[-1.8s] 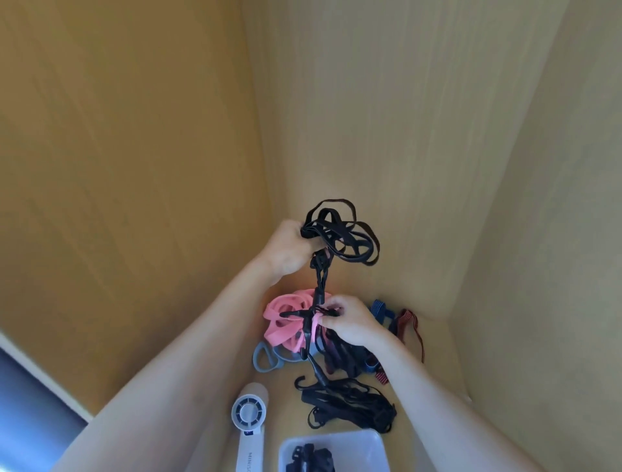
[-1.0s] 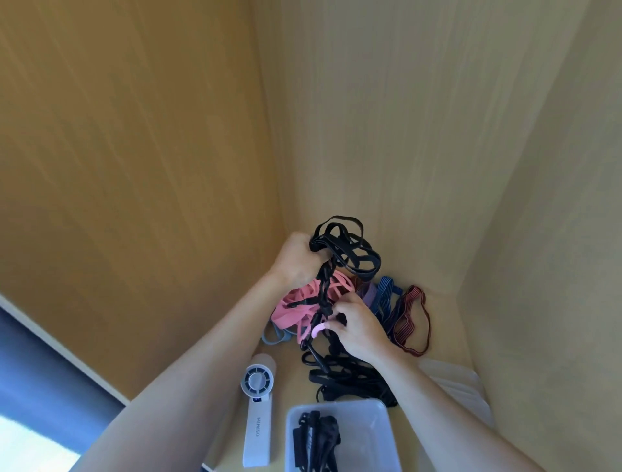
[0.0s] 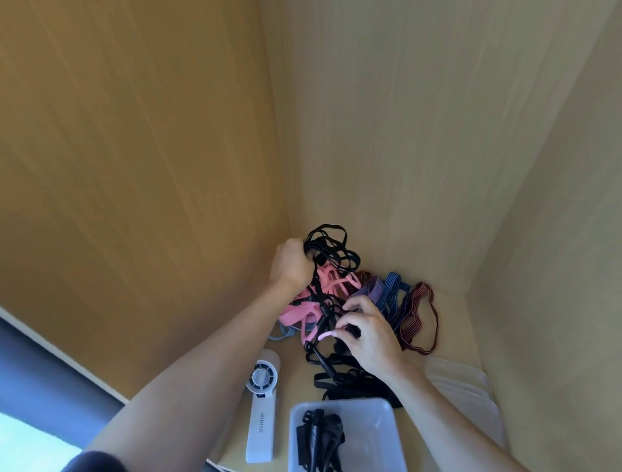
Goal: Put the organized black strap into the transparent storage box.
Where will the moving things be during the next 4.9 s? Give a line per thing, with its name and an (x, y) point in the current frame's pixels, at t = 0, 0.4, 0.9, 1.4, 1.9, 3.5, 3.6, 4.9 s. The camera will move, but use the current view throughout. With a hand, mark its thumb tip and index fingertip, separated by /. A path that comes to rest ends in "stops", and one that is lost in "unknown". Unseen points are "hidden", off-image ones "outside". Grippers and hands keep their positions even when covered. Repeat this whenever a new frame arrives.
black elastic strap with hooks: (328, 253) (314, 262) (317, 245) (348, 214) (403, 231) hidden (385, 324) (346, 335)
left hand: (305, 251)/(312, 252) (286, 263)/(293, 267) (296, 243)/(297, 247) (334, 209)/(339, 219) (389, 223)/(389, 236) unknown
right hand: (331, 332)/(337, 331) (330, 329)/(339, 335) (339, 344)/(338, 344) (366, 306)/(364, 307) (396, 277)/(392, 287) unknown

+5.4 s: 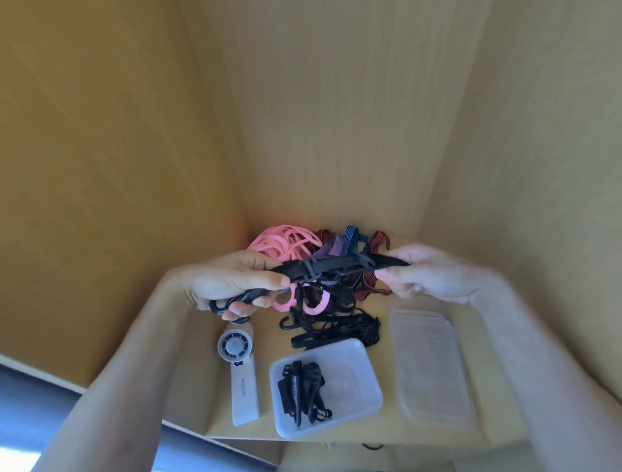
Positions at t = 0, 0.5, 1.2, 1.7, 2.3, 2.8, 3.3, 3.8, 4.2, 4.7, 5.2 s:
black elastic strap with hooks: (316, 269) (324, 260) (336, 253) (328, 250) (316, 252) (328, 252) (343, 258) (343, 258) (340, 262) (343, 305) (339, 315)
left hand: (293, 284)/(293, 296) (314, 274)/(304, 285) (329, 256)/(337, 264) (329, 256)/(349, 256) (331, 258)/(334, 255) (329, 274)/(332, 248) (337, 282)/(342, 262) (335, 279)/(340, 252) (335, 280)/(342, 252) (345, 326)/(346, 320) (341, 330)/(339, 331)
right hand: (374, 275)/(387, 288) (378, 218)/(390, 241) (359, 246)/(352, 258) (341, 263)/(339, 273) (320, 293)/(320, 272) (332, 255)/(338, 251) (339, 267)/(350, 252) (369, 259)/(354, 241) (368, 253)/(358, 238) (337, 320)/(337, 309) (336, 299)/(342, 302)

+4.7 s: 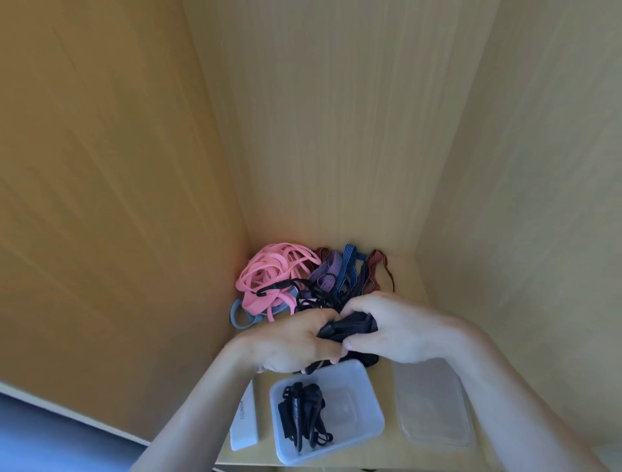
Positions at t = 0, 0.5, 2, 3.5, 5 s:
black elastic strap with hooks: (346, 328) (342, 338) (312, 303) (322, 371) (345, 376)
left hand: (348, 349)/(350, 343) (344, 354)/(342, 355) (313, 261)/(323, 281) (317, 337)/(335, 351) (335, 354)/(334, 351)
right hand: (341, 343)/(340, 331) (339, 321)/(344, 324) (313, 312)/(317, 281) (310, 387)/(319, 365) (331, 397)/(348, 381)

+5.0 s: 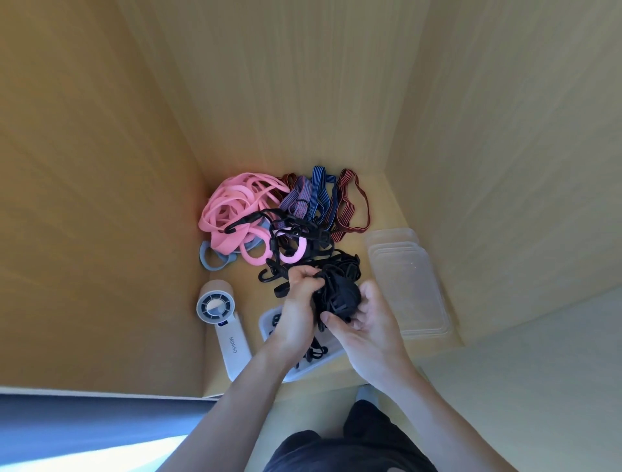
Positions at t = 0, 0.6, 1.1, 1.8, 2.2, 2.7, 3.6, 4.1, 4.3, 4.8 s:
black elastic strap with hooks: (336, 295) (335, 305) (323, 311) (336, 321) (333, 320) (333, 316) (333, 315) (331, 309) (328, 314) (328, 314)
transparent storage box: (309, 346) (309, 346) (309, 346) (318, 334) (315, 333) (314, 334) (314, 317) (315, 312) (314, 317) (314, 317)
transparent box lid: (411, 292) (411, 292) (411, 292) (411, 292) (411, 292) (411, 292) (409, 293) (409, 288) (404, 275) (312, 280)
left hand: (323, 276)/(321, 274) (312, 304)/(317, 295) (300, 313)/(326, 272) (323, 317)/(336, 290) (339, 331)/(339, 291) (328, 336)/(316, 288) (341, 346)/(341, 302) (343, 342)/(342, 283) (331, 316)/(328, 264) (266, 265)/(264, 232)
right hand: (325, 317)/(340, 299) (333, 322)/(336, 281) (339, 336)/(331, 305) (344, 335)/(349, 324) (353, 342)/(351, 331) (346, 326)/(349, 308) (388, 345)/(398, 337) (391, 329)/(396, 329) (396, 315)/(401, 317) (347, 317)/(352, 323)

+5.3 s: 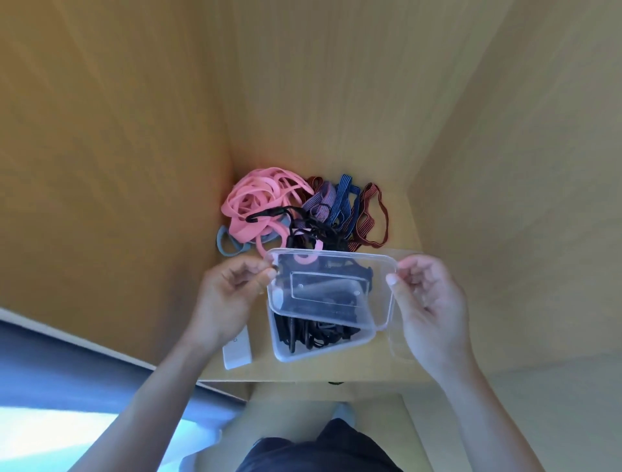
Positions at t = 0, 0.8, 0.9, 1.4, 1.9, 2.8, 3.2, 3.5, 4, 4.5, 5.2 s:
black elastic strap with hooks: (335, 326) (335, 326) (335, 326) (335, 326) (335, 326) (335, 326) hidden hidden hidden (320, 321) (334, 291)
transparent storage box: (321, 323) (321, 323) (321, 323) (319, 320) (319, 320) (320, 316) (320, 316) (320, 316) (317, 317) (309, 317) (324, 289)
transparent box lid: (332, 289) (318, 314) (318, 315) (319, 316) (319, 316) (318, 312) (323, 313) (320, 311) (320, 312) (312, 311) (327, 277)
left hand: (272, 274)/(272, 278) (271, 306)/(265, 307) (272, 306)/(264, 304) (269, 310)/(274, 284) (268, 312)/(275, 288) (327, 316)/(306, 277) (327, 321)/(304, 285) (321, 316)/(307, 283) (315, 308)/(308, 277) (292, 309)/(280, 276) (319, 316)/(294, 274)
right hand: (390, 277)/(395, 269) (357, 281)/(355, 284) (358, 283)/(354, 282) (355, 282)/(349, 271) (355, 289)/(345, 272) (352, 297)/(341, 273) (339, 295)/(337, 268) (334, 306)/(329, 272) (316, 352)/(318, 292) (318, 350)/(321, 288) (334, 312)/(338, 266)

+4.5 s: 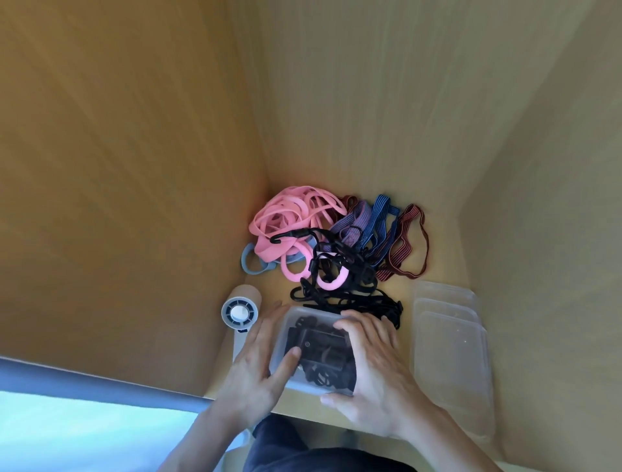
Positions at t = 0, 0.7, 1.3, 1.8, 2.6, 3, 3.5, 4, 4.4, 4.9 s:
black elastic strap with hooks: (332, 358) (349, 328) (356, 331) (369, 327) (397, 304) (403, 270) (471, 258) (465, 246) (441, 237) (433, 232)
transparent storage box: (319, 353) (336, 326) (341, 329) (358, 320) (390, 284) (401, 260) (469, 253) (465, 245) (444, 237) (436, 230)
transparent box lid: (321, 349) (339, 315) (345, 317) (366, 303) (401, 254) (415, 244) (479, 245) (471, 239) (448, 231) (439, 225)
red and black striped strap: (407, 242) (407, 242) (407, 242) (407, 242) (407, 242) (407, 242) (407, 242) (404, 231) (390, 236) (394, 240)
left hand: (297, 345)/(291, 306) (323, 359)/(304, 307) (331, 344)/(310, 287) (340, 320)/(326, 277) (373, 252)/(368, 228) (383, 234)/(392, 223) (439, 219)/(448, 212) (415, 259)/(416, 246) (397, 243)/(386, 234) (414, 238)/(417, 225)
right hand: (321, 395)/(334, 323) (338, 358)/(354, 303) (349, 363)/(358, 309) (371, 346)/(373, 304) (406, 278)/(402, 262) (438, 280)/(438, 243) (458, 263)/(487, 248) (434, 264)/(482, 249) (413, 248)/(454, 238) (406, 246)/(444, 235)

